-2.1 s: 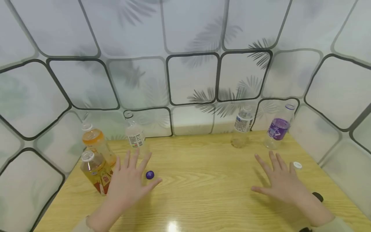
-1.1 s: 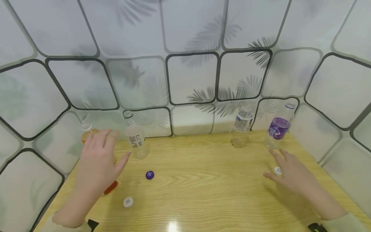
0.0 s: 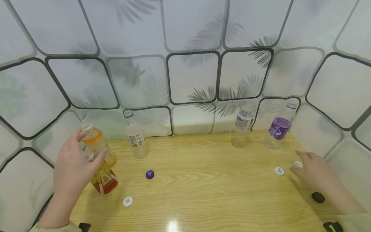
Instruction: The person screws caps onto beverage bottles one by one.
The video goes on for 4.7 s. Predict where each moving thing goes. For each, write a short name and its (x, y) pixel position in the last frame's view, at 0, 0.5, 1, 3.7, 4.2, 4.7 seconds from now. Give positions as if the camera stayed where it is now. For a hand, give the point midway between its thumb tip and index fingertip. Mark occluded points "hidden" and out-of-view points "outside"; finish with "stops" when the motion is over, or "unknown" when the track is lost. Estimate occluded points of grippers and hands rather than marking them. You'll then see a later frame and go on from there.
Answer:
iced tea bottle with yellow and red label: (101, 174) (101, 174) (101, 174) (145, 151) (167, 150) (185, 156)
left hand: (93, 139) (90, 144) (92, 150) (147, 140) (170, 143) (190, 149)
right hand: (293, 159) (299, 161) (300, 163) unknown

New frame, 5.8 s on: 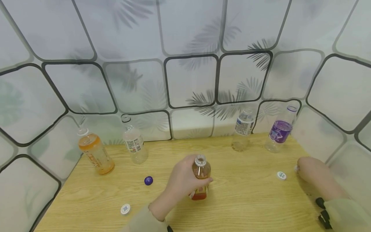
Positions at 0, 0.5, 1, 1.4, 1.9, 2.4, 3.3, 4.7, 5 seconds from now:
white bottle cap: (296, 168) (297, 168) (288, 161) (274, 152) (254, 146) (235, 144) (207, 150) (200, 157) (199, 158)
right hand: (300, 168) (301, 169) (287, 162) (271, 154) (252, 149) (234, 147) (207, 153) (200, 160) (198, 159)

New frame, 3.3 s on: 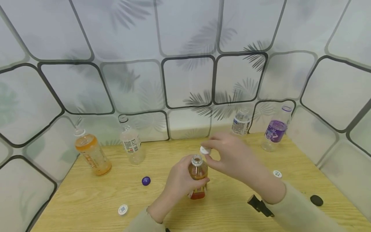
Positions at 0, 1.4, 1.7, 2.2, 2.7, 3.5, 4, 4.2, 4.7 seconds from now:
white bottle cap: (205, 150) (197, 157) stops
right hand: (204, 152) (197, 160) (195, 158) (195, 159) (194, 158) (195, 158) (194, 155) (194, 157) (195, 158)

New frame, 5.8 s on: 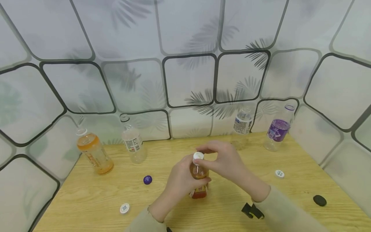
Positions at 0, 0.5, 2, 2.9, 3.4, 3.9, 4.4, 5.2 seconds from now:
right hand: (196, 155) (195, 154) (195, 157) (196, 159) (199, 157) (193, 160) (192, 157) (199, 173)

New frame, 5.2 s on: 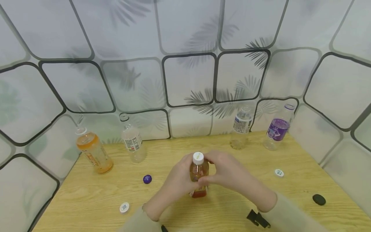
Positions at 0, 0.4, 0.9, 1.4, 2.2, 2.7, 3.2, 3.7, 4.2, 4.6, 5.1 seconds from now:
iced tea bottle with yellow and red label: (199, 177) (198, 177) (196, 177) (184, 170) (166, 164) (164, 162) stops
white bottle cap: (198, 157) (198, 157) (196, 157) (182, 149) (165, 145) (160, 143) stops
left hand: (204, 169) (199, 166) (194, 169) (182, 164) (165, 157) (161, 154) (161, 155) (160, 155) (149, 161) (140, 161) (129, 151)
right hand: (199, 172) (198, 170) (197, 168) (185, 162) (170, 157) (167, 154) (167, 154) (170, 154) (187, 161) (206, 163) (228, 161)

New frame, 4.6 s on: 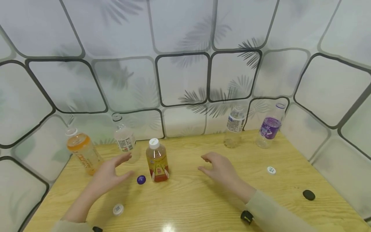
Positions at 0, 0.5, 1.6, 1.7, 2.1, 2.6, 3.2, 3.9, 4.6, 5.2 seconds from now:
left hand: (134, 162) (122, 152) (81, 119) (78, 120) (71, 123) (71, 131) (81, 137) (81, 141) (81, 141) (88, 133)
right hand: (200, 162) (222, 160) (264, 159) (266, 159) (272, 162) (274, 166) (271, 170) stops

